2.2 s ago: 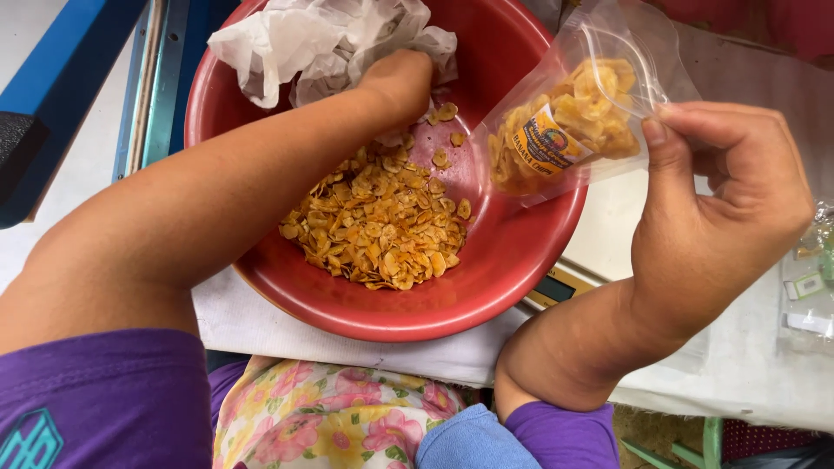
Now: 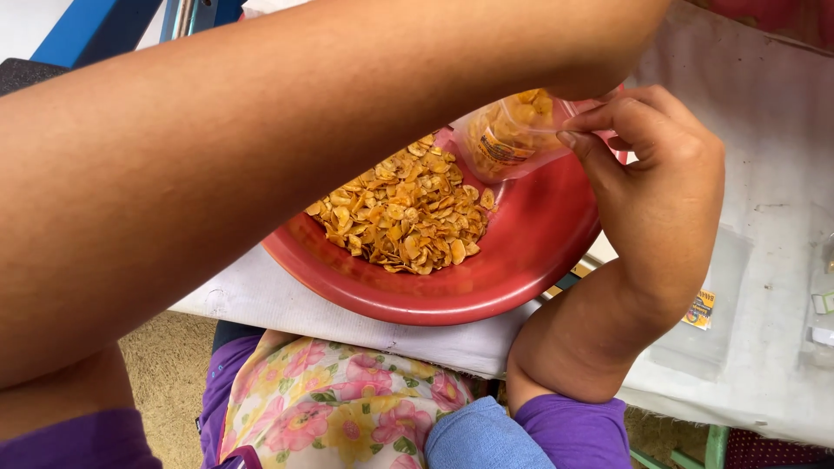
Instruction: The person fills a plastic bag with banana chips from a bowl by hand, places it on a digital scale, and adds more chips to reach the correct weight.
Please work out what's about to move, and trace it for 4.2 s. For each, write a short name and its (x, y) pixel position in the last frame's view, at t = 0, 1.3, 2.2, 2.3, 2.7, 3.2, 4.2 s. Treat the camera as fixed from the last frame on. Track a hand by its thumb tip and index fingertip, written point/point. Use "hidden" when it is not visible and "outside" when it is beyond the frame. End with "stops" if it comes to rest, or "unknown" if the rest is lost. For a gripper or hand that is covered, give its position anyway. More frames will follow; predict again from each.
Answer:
clear labeled bag of banana chips: (519, 130) (569, 104) (549, 116) (551, 118) (549, 120) (549, 111) (551, 109)
right hand: (569, 134)/(578, 115) (642, 118)/(646, 103) (613, 116)/(622, 107) (610, 119)/(623, 109) (605, 121)/(618, 104) (609, 113)/(621, 100) (612, 111)/(619, 104)

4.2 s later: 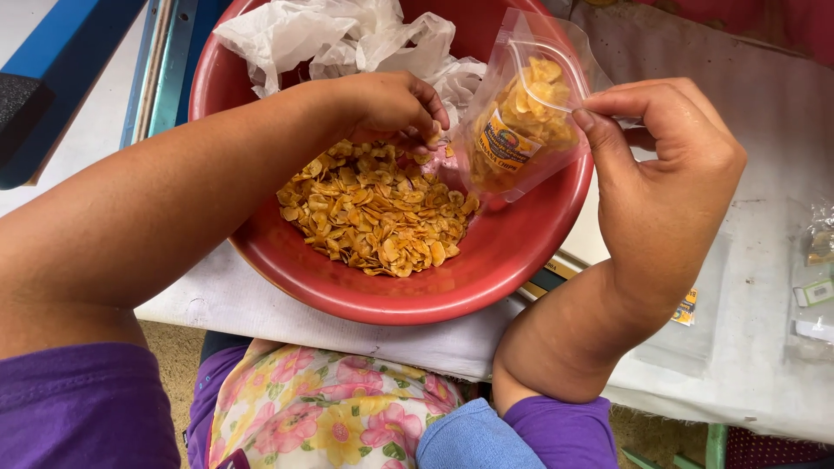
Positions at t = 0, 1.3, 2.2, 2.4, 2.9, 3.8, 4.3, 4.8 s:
clear labeled bag of banana chips: (526, 115) (492, 159) (531, 119) (532, 117) (528, 116) (495, 145) (490, 137) (491, 136)
left hand: (435, 136)/(442, 131) (503, 124)/(507, 120) (419, 146)/(434, 129) (427, 134)/(430, 127) (393, 151)/(405, 141) (544, 84)/(542, 72) (341, 160)/(353, 142) (414, 143)/(430, 117)
right hand: (585, 115)/(590, 108) (548, 140)/(558, 131) (603, 113)/(613, 109) (602, 114)/(613, 108) (597, 116)/(608, 108) (548, 137)/(551, 118) (535, 146)/(538, 129) (543, 148)/(543, 129)

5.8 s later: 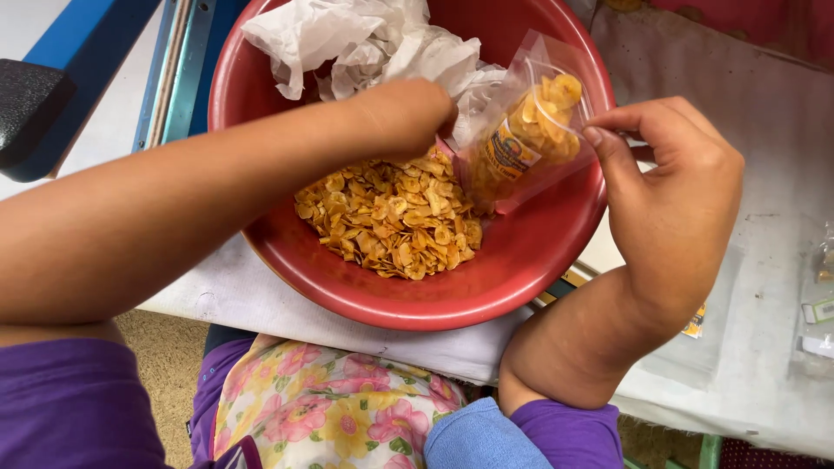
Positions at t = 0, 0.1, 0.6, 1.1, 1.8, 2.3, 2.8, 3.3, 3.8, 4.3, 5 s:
clear labeled bag of banana chips: (528, 130) (526, 129) (525, 129) (517, 137) (513, 132) (514, 132) (494, 118) (501, 117) (501, 116) (521, 118) (524, 102)
left hand: (421, 142)/(441, 134) (424, 159)/(447, 152) (453, 95)/(453, 92) (545, 79)/(548, 59) (438, 182)/(446, 151) (355, 224)/(366, 197) (409, 158)/(415, 145) (472, 236)/(481, 205) (387, 172)/(397, 161) (477, 140)/(475, 129) (432, 231)/(460, 168)
right hand: (589, 131)/(599, 114) (588, 127)/(596, 110) (583, 134)/(588, 116) (578, 142)/(579, 125) (566, 151)/(569, 131) (563, 151)/(567, 134) (548, 140)/(548, 119) (553, 137)/(554, 117) (554, 136)/(554, 119) (552, 138)/(551, 119) (585, 110)/(588, 98)

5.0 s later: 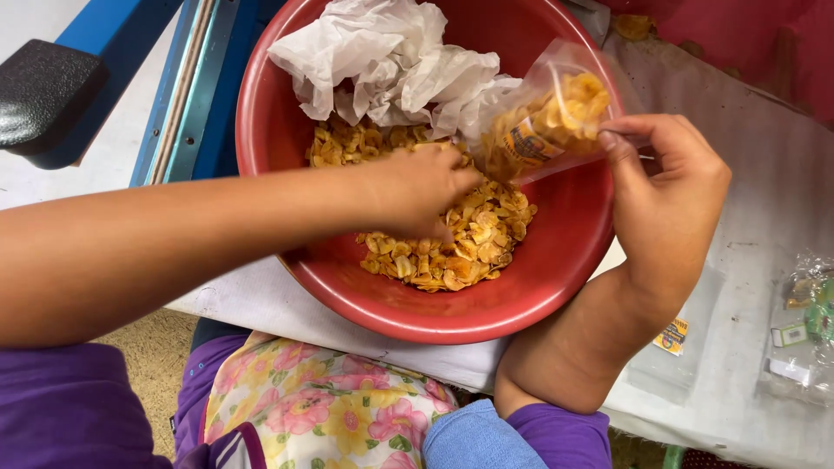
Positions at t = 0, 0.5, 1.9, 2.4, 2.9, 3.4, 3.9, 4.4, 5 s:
clear labeled bag of banana chips: (549, 120) (552, 112) (546, 112) (542, 115) (559, 137) (545, 117) (541, 114) (538, 115) (533, 116)
left hand: (444, 237)/(474, 177) (366, 246)/(400, 253) (361, 156)/(375, 152) (440, 179)/(441, 177) (575, 84)/(587, 53) (341, 182)/(350, 161) (424, 173)/(447, 162) (407, 252)/(426, 226) (400, 189)/(408, 191)
right hand: (607, 133)/(610, 122) (606, 129)/(611, 117) (598, 130)/(603, 117) (593, 134)/(597, 123) (592, 135)/(594, 122) (592, 137)/(596, 123) (590, 133)/(595, 118) (587, 133)/(589, 119) (581, 133)/(585, 118)

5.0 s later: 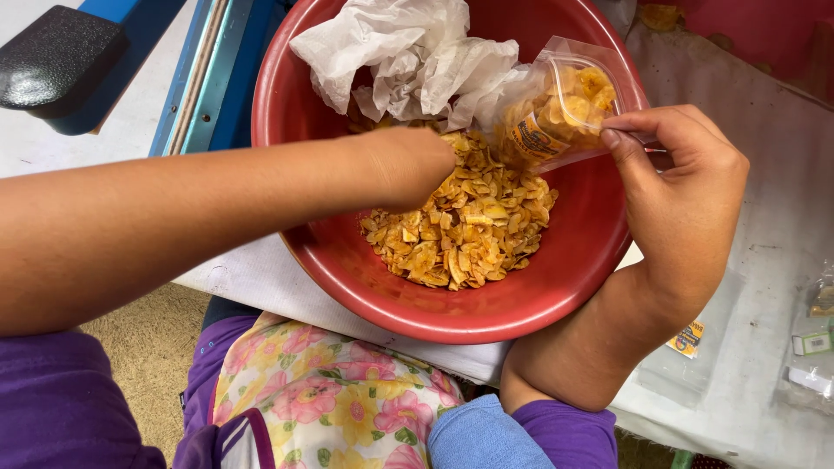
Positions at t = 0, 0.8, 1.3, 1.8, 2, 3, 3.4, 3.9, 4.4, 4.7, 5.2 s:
clear labeled bag of banana chips: (556, 111) (556, 112) (563, 131) (596, 93) (592, 100) (584, 116) (597, 97) (624, 73) (562, 78) (507, 106) (512, 85)
left hand: (414, 184)/(422, 186) (430, 248)/(423, 238) (602, 72)/(601, 56) (461, 195)/(492, 188) (468, 226)/(478, 208) (617, 38)/(584, 37) (498, 44)/(475, 28) (434, 94)/(456, 114) (405, 118)/(428, 117) (409, 129)/(429, 130) (402, 124)/(419, 124)
right hand: (607, 129)/(612, 114) (610, 133)/(612, 116) (605, 138)/(606, 122) (663, 108)/(676, 98) (656, 109)/(665, 104) (637, 124)/(652, 106) (682, 117)/(703, 112) (766, 72)/(779, 72) unknown

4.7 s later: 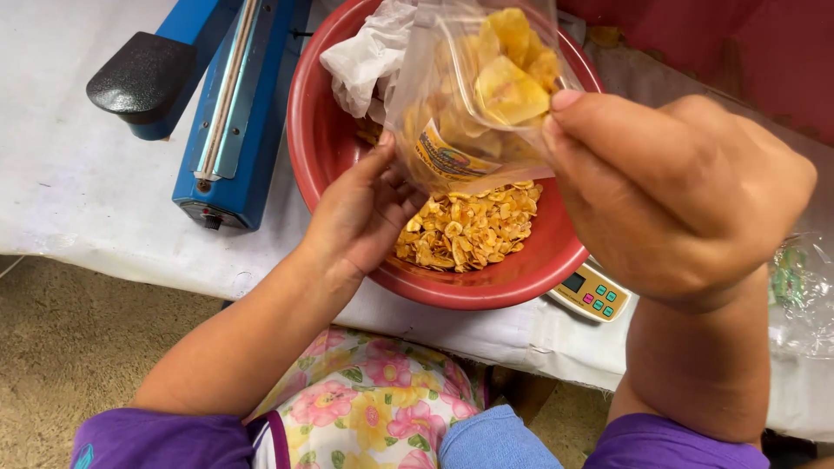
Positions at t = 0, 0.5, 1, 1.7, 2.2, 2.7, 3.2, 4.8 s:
clear labeled bag of banana chips: (478, 111) (482, 93) (468, 62) (657, 171) (711, 207) (752, 235) (715, 164) (526, 172)
left hand: (392, 140)/(410, 140) (385, 136)/(401, 135) (352, 109)/(416, 118) (504, 282)/(505, 217) (552, 319)/(587, 291) (558, 327)/(589, 292) (563, 365)/(603, 315) (564, 46)/(589, 36)
right hand: (565, 113)/(555, 124) (580, 95)/(573, 106) (631, 51)/(615, 48) (793, 190)/(798, 159) unknown

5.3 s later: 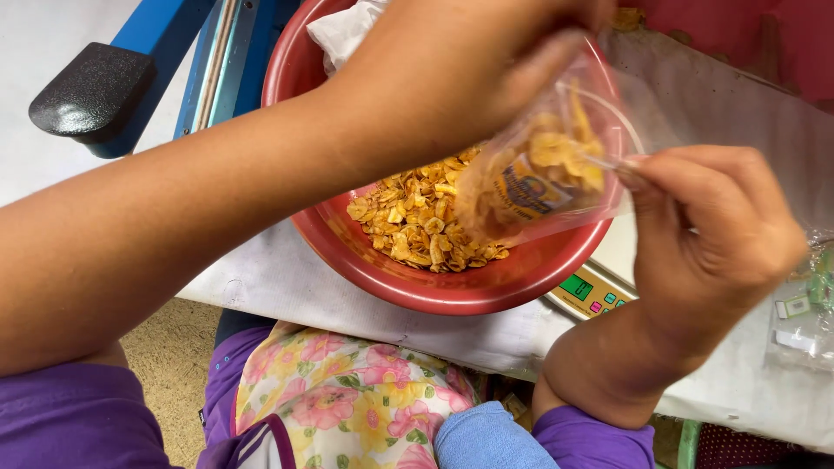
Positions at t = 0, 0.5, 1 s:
clear labeled bag of banana chips: (545, 169) (582, 173) (553, 172)
left hand: (563, 53)/(573, 33) (377, 168)/(395, 151) (463, 65)/(474, 50)
right hand: (627, 182)/(644, 173) (661, 204)/(683, 188) (633, 175)/(654, 180)

